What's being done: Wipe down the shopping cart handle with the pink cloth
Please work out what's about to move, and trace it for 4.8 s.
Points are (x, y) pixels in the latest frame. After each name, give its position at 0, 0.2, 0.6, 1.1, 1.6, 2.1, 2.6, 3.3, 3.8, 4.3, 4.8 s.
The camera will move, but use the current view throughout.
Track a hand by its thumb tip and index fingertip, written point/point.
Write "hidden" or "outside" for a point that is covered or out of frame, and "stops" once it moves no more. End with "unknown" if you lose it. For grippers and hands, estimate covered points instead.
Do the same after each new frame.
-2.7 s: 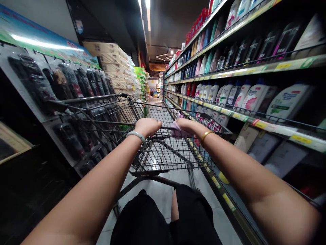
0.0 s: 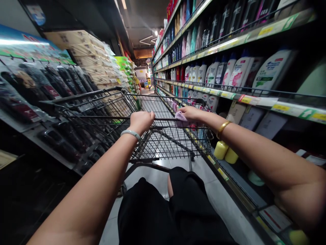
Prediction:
pink cloth: (180, 118) (179, 118) (178, 119) (167, 118) (156, 125) (149, 124) (151, 129) (146, 148) (156, 148) (162, 147) (162, 139)
black wire shopping cart: (143, 129) (145, 129) (146, 129) (145, 130) (142, 129) (138, 130) (138, 132) (135, 134) (135, 136) (141, 133) (144, 129)
left hand: (152, 113)/(146, 121) (151, 113)/(147, 121) (151, 113)/(146, 121) (152, 114)/(150, 120) (125, 112)/(124, 120) (126, 112)/(126, 118) (127, 112)/(127, 118) (130, 112)/(130, 117) (126, 112)/(130, 117) (125, 112)/(129, 118) (125, 112)/(126, 119)
right hand: (178, 116)/(176, 118) (178, 113)/(177, 115) (178, 121)/(172, 119) (166, 126)/(157, 123) (154, 129)/(148, 126) (142, 129)/(137, 126) (130, 137)/(129, 137) (134, 159)/(134, 160) (143, 158)/(142, 158) (151, 156)/(150, 157) (157, 148)/(154, 149)

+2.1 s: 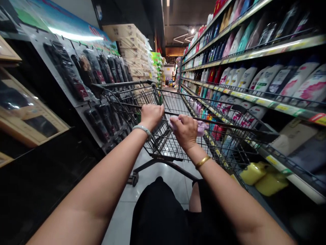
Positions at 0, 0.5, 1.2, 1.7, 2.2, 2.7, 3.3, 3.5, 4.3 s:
pink cloth: (183, 125) (184, 130) (171, 147) (182, 150) (189, 151) (192, 144) (203, 149) (207, 131) (203, 144)
black wire shopping cart: (169, 128) (169, 129) (165, 131) (165, 133) (172, 132) (176, 129) (181, 128) (180, 127) (190, 124)
left hand: (164, 106)/(159, 113) (164, 107)/(161, 113) (168, 107)/(164, 112) (164, 106)/(164, 113) (163, 106)/(163, 113) (163, 107)/(160, 114) (204, 114)/(197, 123) (202, 113)/(197, 123) (196, 110)/(191, 117)
right hand: (175, 128)/(170, 124) (161, 133)/(159, 132) (157, 155)/(156, 156) (167, 157)/(165, 157) (175, 158)/(174, 159) (185, 151)/(181, 151) (201, 148)/(197, 147) (210, 133)/(204, 129) (204, 144)/(199, 144)

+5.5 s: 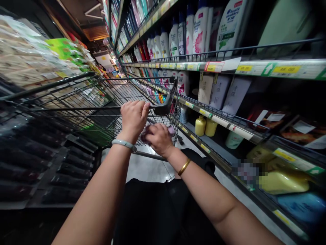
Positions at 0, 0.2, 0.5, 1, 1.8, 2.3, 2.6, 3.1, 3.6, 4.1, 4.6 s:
pink cloth: (147, 133) (148, 138) (165, 132) (147, 130) (139, 127) (155, 123) (156, 121) (161, 120) (151, 120) (141, 123) (154, 109)
black wire shopping cart: (115, 114) (109, 116) (109, 114) (118, 111) (122, 114) (122, 115) (121, 115) (122, 114) (113, 118) (108, 118) (110, 117)
left hand: (149, 102)/(144, 113) (138, 107)/(133, 120) (125, 113)/(122, 126) (124, 118)/(122, 135) (114, 124)/(112, 140) (111, 126)/(112, 141) (108, 127)/(110, 142) (127, 123)/(123, 136) (119, 125)/(114, 145) (115, 128)/(110, 149) (114, 129)/(108, 150)
right hand: (147, 137)/(145, 138) (149, 139)/(145, 138) (167, 124)/(166, 121) (146, 132)/(150, 122) (144, 130)/(141, 127) (153, 124)/(153, 119) (150, 122)/(159, 114) (156, 120)/(158, 115) (148, 125)/(149, 119) (146, 124)/(143, 121) (157, 115)/(154, 111)

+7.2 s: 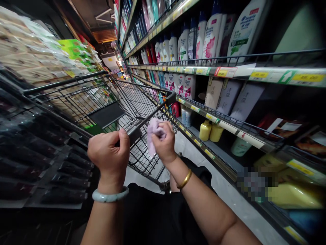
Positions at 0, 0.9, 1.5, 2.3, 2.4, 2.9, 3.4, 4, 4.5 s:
pink cloth: (154, 133) (137, 135) (139, 131) (132, 135) (133, 132) (122, 137) (127, 130) (147, 122) (136, 126)
left hand: (123, 130)/(118, 151) (122, 131)/(118, 151) (124, 134)/(119, 152) (115, 147)/(115, 162) (117, 144)/(116, 159) (100, 145)/(100, 163) (103, 143)/(103, 158) (127, 130)/(119, 147) (110, 133)/(103, 150)
right hand: (153, 134)/(154, 130) (141, 138)/(140, 132) (137, 135)/(136, 128) (132, 133)/(126, 127) (130, 131)/(125, 127) (121, 139)/(115, 130) (127, 133)/(125, 125) (141, 124)/(140, 117) (132, 130)/(131, 124)

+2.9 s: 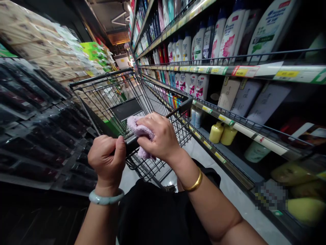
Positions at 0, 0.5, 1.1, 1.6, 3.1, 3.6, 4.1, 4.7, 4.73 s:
pink cloth: (140, 132) (145, 125) (163, 119) (152, 122) (145, 131) (140, 134) (154, 130) (169, 125) (170, 126)
black wire shopping cart: (134, 118) (139, 114) (141, 113) (138, 116) (135, 116) stops
left hand: (121, 138)/(120, 154) (124, 137)/(123, 150) (145, 125)/(136, 141) (128, 128)/(122, 143) (115, 131)/(108, 146) (116, 130)/(109, 146) stops
right hand: (140, 133)/(135, 125) (145, 128)/(143, 121) (157, 120)/(157, 113) (149, 126)/(148, 120) (148, 133)/(148, 128) (143, 135)/(142, 131) (155, 132)/(156, 129) (168, 127)/(169, 123) (170, 126)/(171, 122)

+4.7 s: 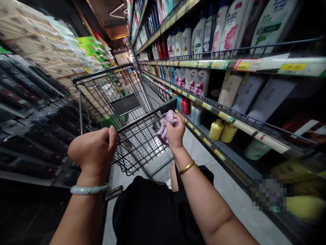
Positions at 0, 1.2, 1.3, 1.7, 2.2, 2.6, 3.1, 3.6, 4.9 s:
pink cloth: (167, 124) (166, 125) (152, 129) (155, 127) (137, 142) (149, 135) (148, 140) (147, 140) (149, 137)
black wire shopping cart: (130, 114) (132, 113) (133, 112) (135, 108) (136, 108) (135, 108) (136, 108) (134, 108) (133, 111)
left hand: (112, 130)/(104, 145) (135, 124)/(127, 127) (134, 121)/(125, 127) (137, 114)/(126, 124) (138, 113)/(127, 124) (137, 113)/(127, 124) (133, 114)/(122, 125) (132, 115)/(122, 125) (121, 120)/(108, 129)
right hand: (167, 124)/(168, 119) (165, 125)/(166, 120) (152, 133)/(151, 128) (157, 130)/(155, 125) (142, 142)/(138, 138) (150, 138)/(147, 134) (150, 140)/(147, 135) (148, 144)/(144, 139) (153, 141)/(148, 137)

